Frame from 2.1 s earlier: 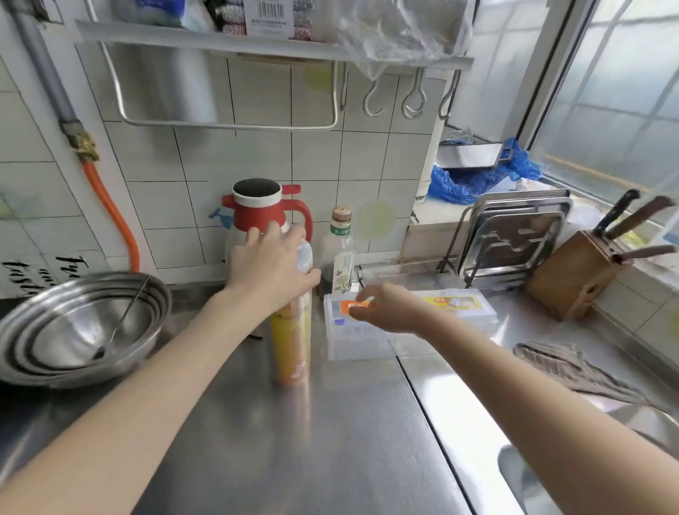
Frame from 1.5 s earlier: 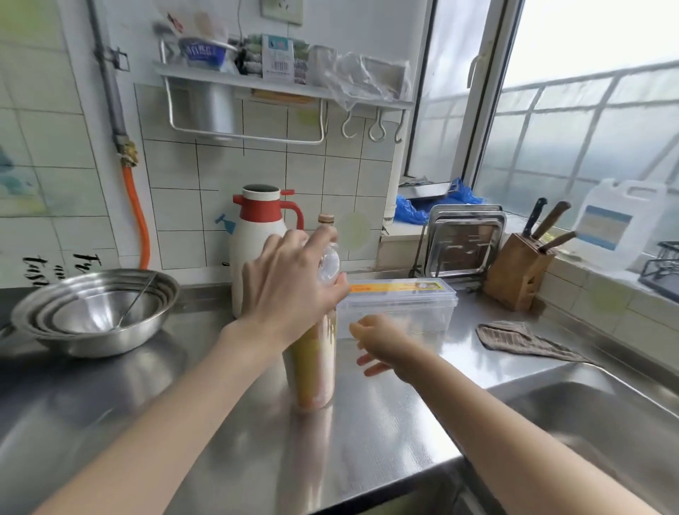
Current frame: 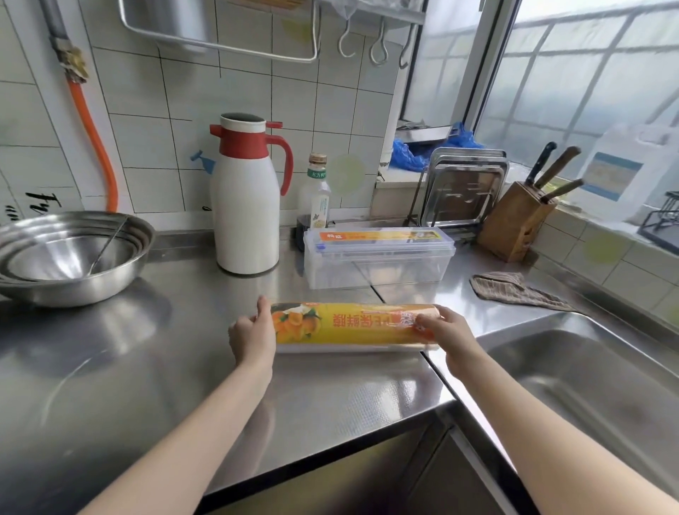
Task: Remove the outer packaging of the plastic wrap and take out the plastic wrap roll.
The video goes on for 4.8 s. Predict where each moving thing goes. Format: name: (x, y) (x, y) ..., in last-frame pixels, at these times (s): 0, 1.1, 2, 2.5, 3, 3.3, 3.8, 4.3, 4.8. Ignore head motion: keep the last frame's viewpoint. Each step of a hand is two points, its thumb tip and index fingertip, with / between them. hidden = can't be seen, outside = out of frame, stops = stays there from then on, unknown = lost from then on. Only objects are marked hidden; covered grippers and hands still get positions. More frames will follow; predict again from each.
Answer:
yellow label and clear film packaging: (350, 325) (324, 331) stops
left hand: (257, 296)/(267, 327) (258, 294)/(286, 316) (228, 321)/(222, 296) (225, 335)/(237, 309) (205, 345)/(215, 324) (234, 349)/(225, 328) (215, 318)/(211, 341) (257, 323)/(254, 318) (218, 317)/(235, 312)
right hand: (420, 323)/(416, 312) (318, 356)/(313, 297) stops

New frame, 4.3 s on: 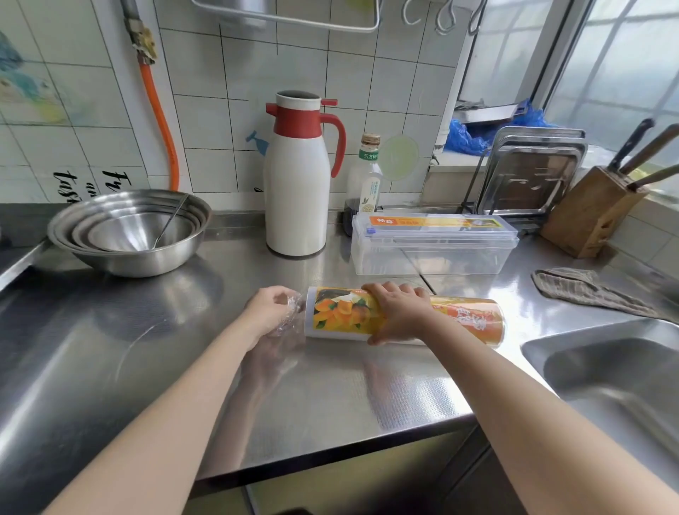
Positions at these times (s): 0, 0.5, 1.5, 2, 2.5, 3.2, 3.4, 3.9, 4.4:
plastic wrap roll: (404, 316) (404, 317) (401, 318) (396, 319) (394, 319) (397, 323) (397, 323) (397, 327) (397, 333)
yellow label and clear film packaging: (370, 315) (371, 316) (416, 319) (417, 321) (416, 321) (419, 325) (419, 325) (424, 330) (421, 335)
left hand: (306, 305)/(302, 299) (268, 296)/(285, 292) (428, 333)/(419, 278) (417, 345)/(422, 286) (417, 342)/(423, 286) (414, 343)/(425, 289) (414, 343)/(425, 290) (427, 345)/(427, 293) (435, 362)/(420, 306)
right hand: (365, 341)/(361, 284) (365, 343)/(362, 286) (483, 296)/(504, 292) (502, 298)/(469, 322) (497, 295)/(472, 317) (514, 310)/(514, 315) (515, 312)/(513, 317) (543, 338)/(535, 341) (519, 372)/(497, 354)

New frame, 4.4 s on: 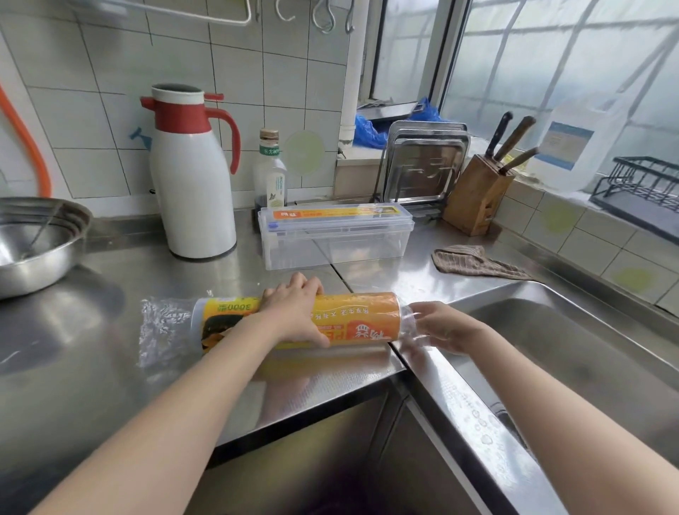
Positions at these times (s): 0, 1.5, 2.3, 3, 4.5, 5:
plastic wrap roll: (297, 321) (298, 324) (297, 328) (300, 342) (261, 297) (267, 324)
yellow label and clear film packaging: (323, 320) (327, 323) (328, 326) (311, 341) (269, 320) (272, 353)
left hand: (332, 343)/(320, 292) (337, 347)/(326, 292) (335, 348)/(328, 289) (311, 363)/(319, 302) (228, 324)/(228, 285) (259, 323)/(247, 292)
right hand: (410, 340)/(393, 327) (412, 329)/(398, 328) (431, 303)/(410, 292) (360, 320)/(353, 299) (314, 331)/(313, 284) (302, 325)/(313, 300)

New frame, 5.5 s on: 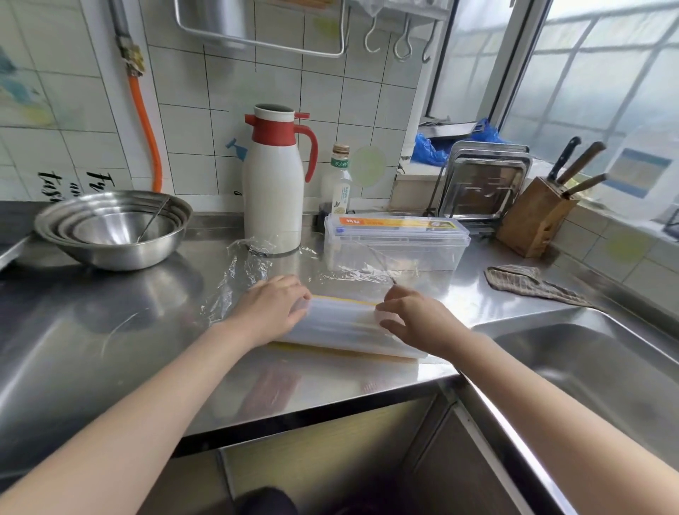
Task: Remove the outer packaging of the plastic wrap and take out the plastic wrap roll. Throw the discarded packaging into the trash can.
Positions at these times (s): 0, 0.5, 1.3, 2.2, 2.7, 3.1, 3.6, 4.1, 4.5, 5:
plastic wrap roll: (339, 324) (340, 317) (320, 308) (327, 294) (353, 280) (355, 286) (370, 275) (416, 255) (478, 232) (497, 236)
yellow label and clear film packaging: (339, 349) (339, 349) (318, 334) (320, 316) (341, 299) (333, 302) (325, 308) (325, 308) (326, 302) (320, 304)
left hand: (309, 305)/(312, 294) (302, 339)/(311, 291) (281, 326)/(288, 278) (281, 269)/(279, 267) (306, 265)/(296, 238) (292, 277)/(295, 240) (295, 283)/(284, 251) (331, 324)/(334, 308) (369, 333)/(367, 305) (370, 327)/(363, 314)
right hand: (378, 319)/(372, 306) (369, 336)/(374, 297) (343, 343)/(337, 276) (301, 310)/(316, 262) (310, 290)/(325, 242) (314, 285)/(326, 262) (328, 265)/(342, 231) (395, 239)/(413, 209) (462, 204)/(489, 193) (482, 210)/(514, 201)

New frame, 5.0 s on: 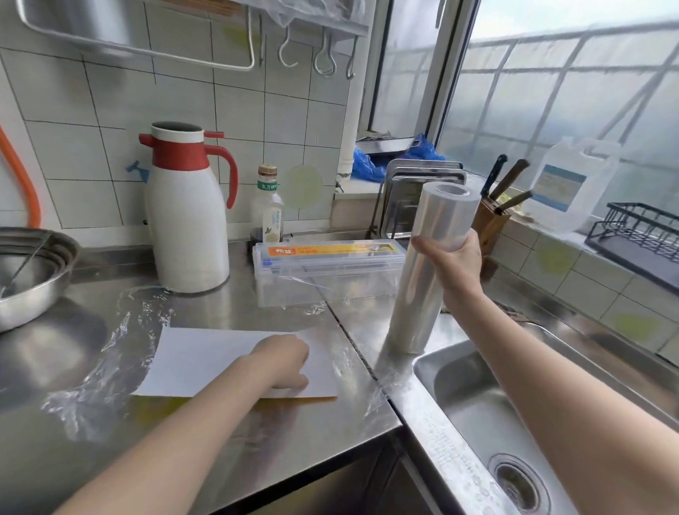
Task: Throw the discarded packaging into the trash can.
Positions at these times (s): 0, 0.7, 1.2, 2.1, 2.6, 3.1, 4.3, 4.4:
plastic wrap roll: (430, 270) (436, 272) (440, 298) stops
yellow label and clear film packaging: (236, 362) (238, 363) (242, 366) (270, 406) (314, 385) (312, 385) (356, 281) (371, 278)
left hand: (303, 377)/(297, 360) (321, 375)/(307, 358) (293, 481)/(300, 378) (255, 361)/(263, 317) (266, 385)/(315, 338) (290, 383)/(298, 377) (357, 377)/(359, 356) (370, 360)/(350, 347)
right hand: (414, 240)/(446, 228) (418, 248)/(456, 241) (369, 334)/(377, 343) (303, 371)/(296, 383) (354, 385)/(349, 389) (333, 321)/(341, 311) (332, 291)/(342, 295) (351, 287)/(361, 292)

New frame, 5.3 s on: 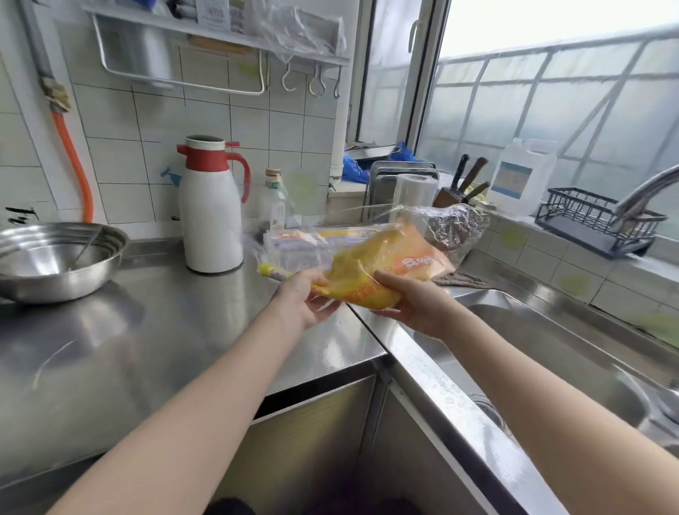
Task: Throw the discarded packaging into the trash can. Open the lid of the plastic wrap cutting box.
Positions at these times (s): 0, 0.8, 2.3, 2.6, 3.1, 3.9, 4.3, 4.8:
yellow label and clear film packaging: (377, 265) (369, 420) outside outside outside outside hidden hidden
left hand: (332, 286)/(330, 278) (384, 397)/(363, 370) outside outside (316, 484)/(315, 487) (374, 343)/(372, 344) (319, 249)/(320, 249) (293, 251)/(298, 235)
right hand: (372, 278)/(370, 275) (358, 432)/(369, 433) (364, 490)/(364, 495) (364, 483)/(365, 483) (350, 448)/(359, 446) (374, 304)/(380, 311) (347, 253)/(342, 256) (349, 251)/(352, 243)

